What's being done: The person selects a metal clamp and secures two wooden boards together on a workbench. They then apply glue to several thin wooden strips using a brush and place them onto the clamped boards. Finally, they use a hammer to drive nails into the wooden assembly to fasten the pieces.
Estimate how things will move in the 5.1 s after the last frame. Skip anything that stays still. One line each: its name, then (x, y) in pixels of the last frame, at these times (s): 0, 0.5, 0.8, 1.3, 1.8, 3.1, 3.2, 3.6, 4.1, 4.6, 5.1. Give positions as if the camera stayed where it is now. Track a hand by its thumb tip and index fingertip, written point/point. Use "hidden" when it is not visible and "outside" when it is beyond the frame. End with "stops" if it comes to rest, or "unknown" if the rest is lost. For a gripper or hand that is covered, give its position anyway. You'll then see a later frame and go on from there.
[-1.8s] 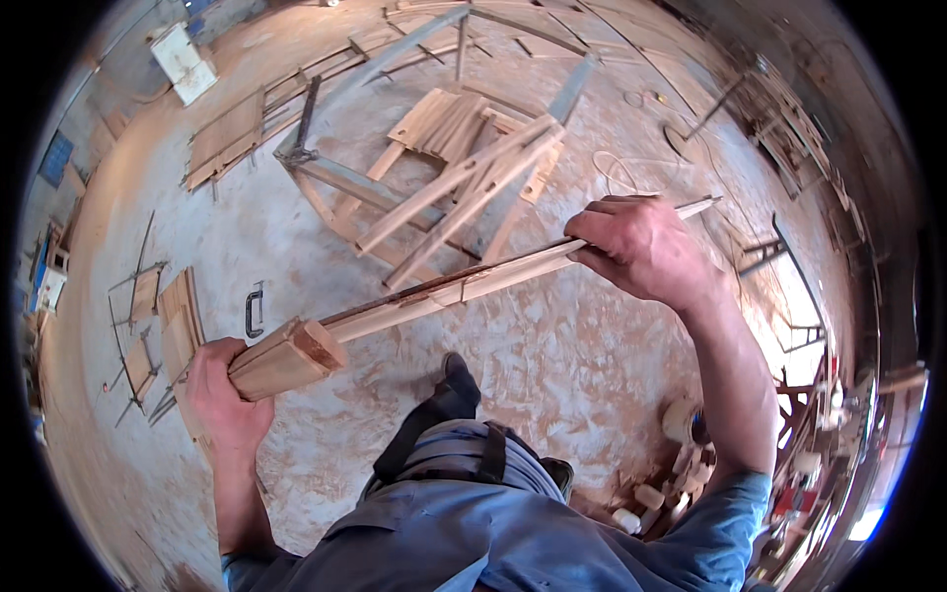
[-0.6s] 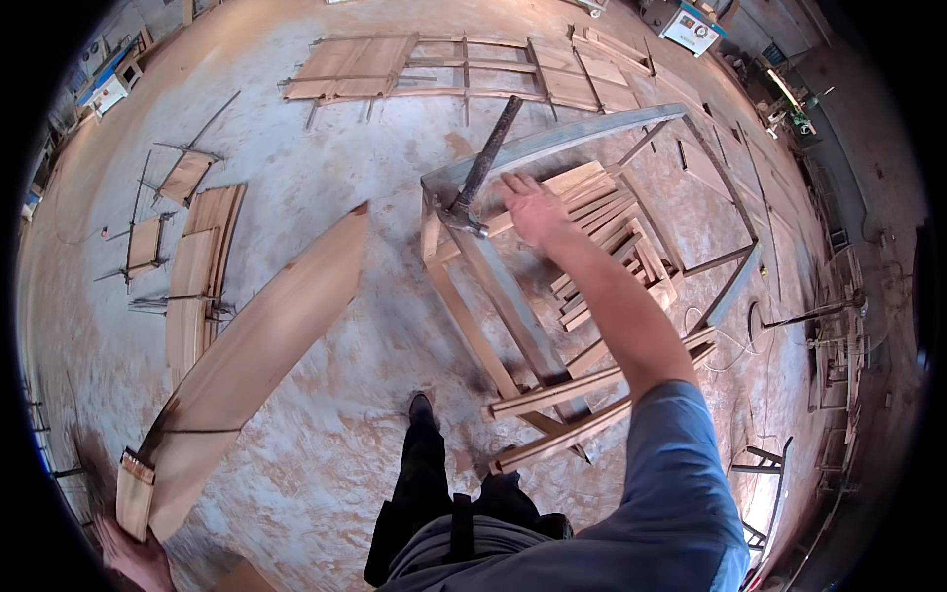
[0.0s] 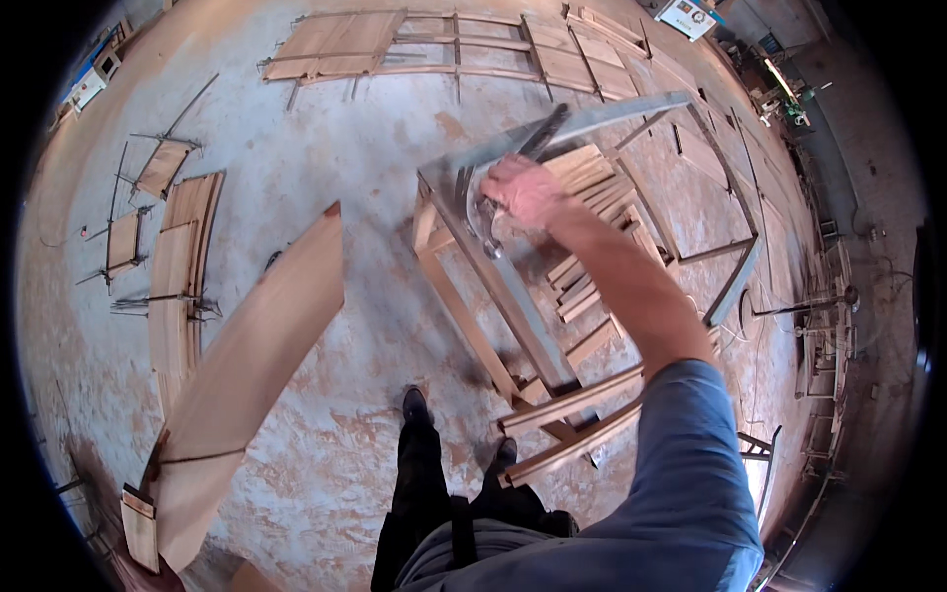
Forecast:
black claw hammer: (511, 175) (774, 335) (797, 384) (784, 381) (780, 375) (771, 374) (770, 374) (772, 374) (772, 385) (733, 389) (731, 377)
wide wooden panel: (252, 370) (420, 293) (767, 399) (760, 403) (755, 398) (741, 410) (739, 408) (729, 412) (702, 389) (701, 392) (713, 404)
short grooved wooden piece: (141, 530) (151, 566) (433, 580) (668, 446) (667, 444) (674, 466) (671, 466) (664, 469) (641, 474) (646, 480) (662, 475)
right hand: (498, 196)/(489, 191) (786, 270)/(777, 279) (820, 342)/(812, 325) (805, 344)/(798, 328) (795, 339)/(790, 324) (788, 337)/(781, 324) (788, 337)/(781, 323) (789, 336)/(783, 326) (782, 344)/(779, 348) (733, 352)/(726, 358) (727, 353)/(719, 355)

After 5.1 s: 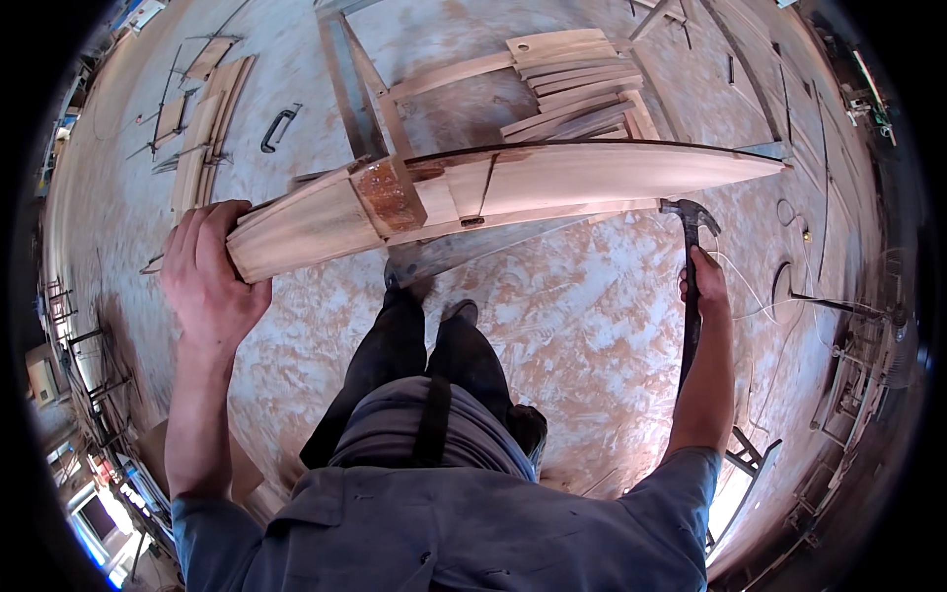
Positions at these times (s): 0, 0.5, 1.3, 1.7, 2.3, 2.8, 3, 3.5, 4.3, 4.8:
black claw hammer: (692, 281) (692, 291) (690, 292) (755, 340) (725, 248) (754, 209) (723, 208) (695, 169) (440, 215) (585, 172)
wide wooden panel: (503, 184) (501, 184) (501, 182) (501, 186) (485, 192) (455, 208) (436, 218) (384, 212) (403, 212) (453, 195)
short grooved wooden piece: (323, 222) (323, 219) (336, 210) (343, 209) (360, 185) (369, 190) (363, 192) (262, 155) (269, 165) (253, 184)
left hand: (248, 243)/(235, 203) (251, 239)/(239, 202) (252, 242)/(241, 203) (256, 241)/(246, 199) (271, 241)/(254, 192) (279, 242)/(260, 195) (280, 243)/(260, 194) (229, 242)/(203, 217) (239, 246)/(208, 217) (235, 254)/(208, 225)
right hand: (693, 247)/(684, 250) (695, 246)/(686, 253) (691, 249)/(683, 260) (749, 341)/(748, 328) (722, 331)/(752, 253) (734, 260)/(751, 210) (713, 266)/(726, 225) (677, 256)/(684, 184) (472, 307)/(496, 238) (604, 274)/(654, 253)

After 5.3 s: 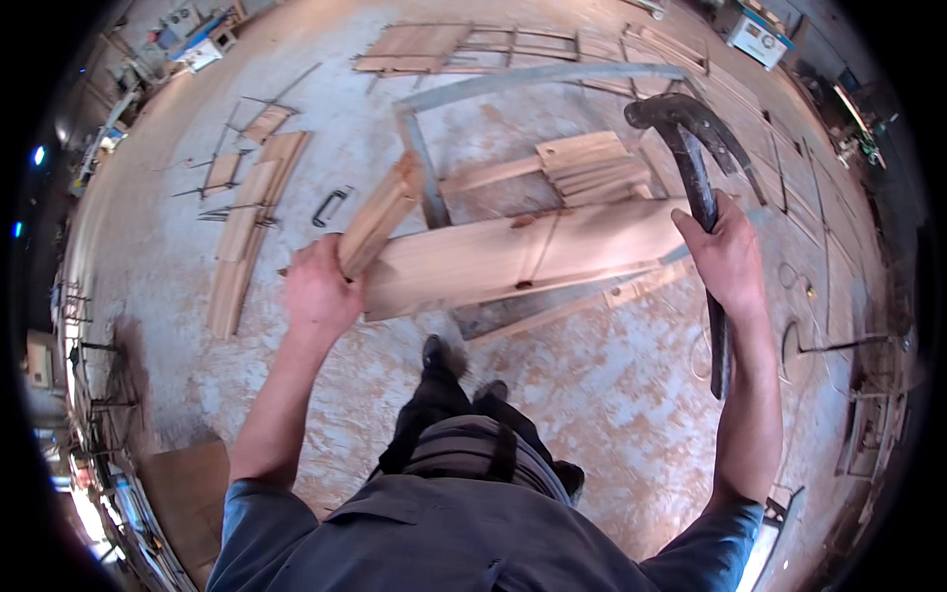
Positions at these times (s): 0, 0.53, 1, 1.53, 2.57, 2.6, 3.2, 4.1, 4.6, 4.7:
black claw hammer: (700, 200) (653, 168) (657, 180) (656, 207) (663, 241) (663, 242) (644, 216) (682, 168) (695, 185) (673, 201)
wide wooden panel: (518, 252) (528, 253) (539, 256) (593, 260) (602, 274) (602, 275) (612, 270) (575, 248) (554, 256) (555, 259)
short grooved wooden piece: (379, 216) (283, 160) (484, 77) (540, 264) (612, 362) (616, 360) (510, 305) (540, 219) (545, 224) (545, 236)
left hand: (355, 272)/(340, 244) (333, 148)/(332, 119) (488, 67)/(534, 80) (542, 327)/(559, 253) (656, 439)/(620, 347) (659, 433)/(623, 346) (565, 318)/(539, 253) (539, 252)/(496, 243) stops
right hand: (679, 214)/(698, 221) (634, 167)/(646, 179) (634, 175)/(646, 185) (636, 222)/(652, 223) (639, 268)/(659, 261) (639, 267)/(659, 261) (633, 239)/(648, 233) (714, 216)/(714, 197) (692, 225)/(713, 231) (687, 240)/(709, 236)

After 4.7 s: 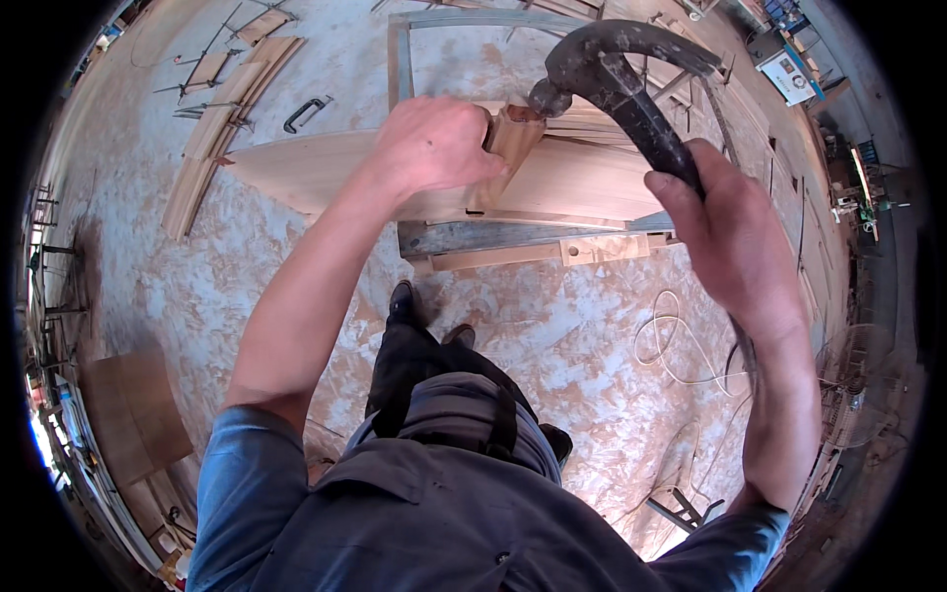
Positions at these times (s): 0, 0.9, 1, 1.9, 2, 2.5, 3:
black claw hammer: (654, 133) (675, 139) (659, 152) (598, 158) (608, 148) (684, 120) (594, 155)
short grooved wooden piece: (505, 154) (496, 167) (496, 167) (500, 173) (501, 174) (494, 170) (501, 174)
right hand: (662, 176)/(689, 185) (668, 175)/(689, 196) (632, 189)/(659, 205) (607, 201)/(638, 205) (620, 193)/(650, 201) (659, 153)/(685, 169) (599, 200)/(632, 203)

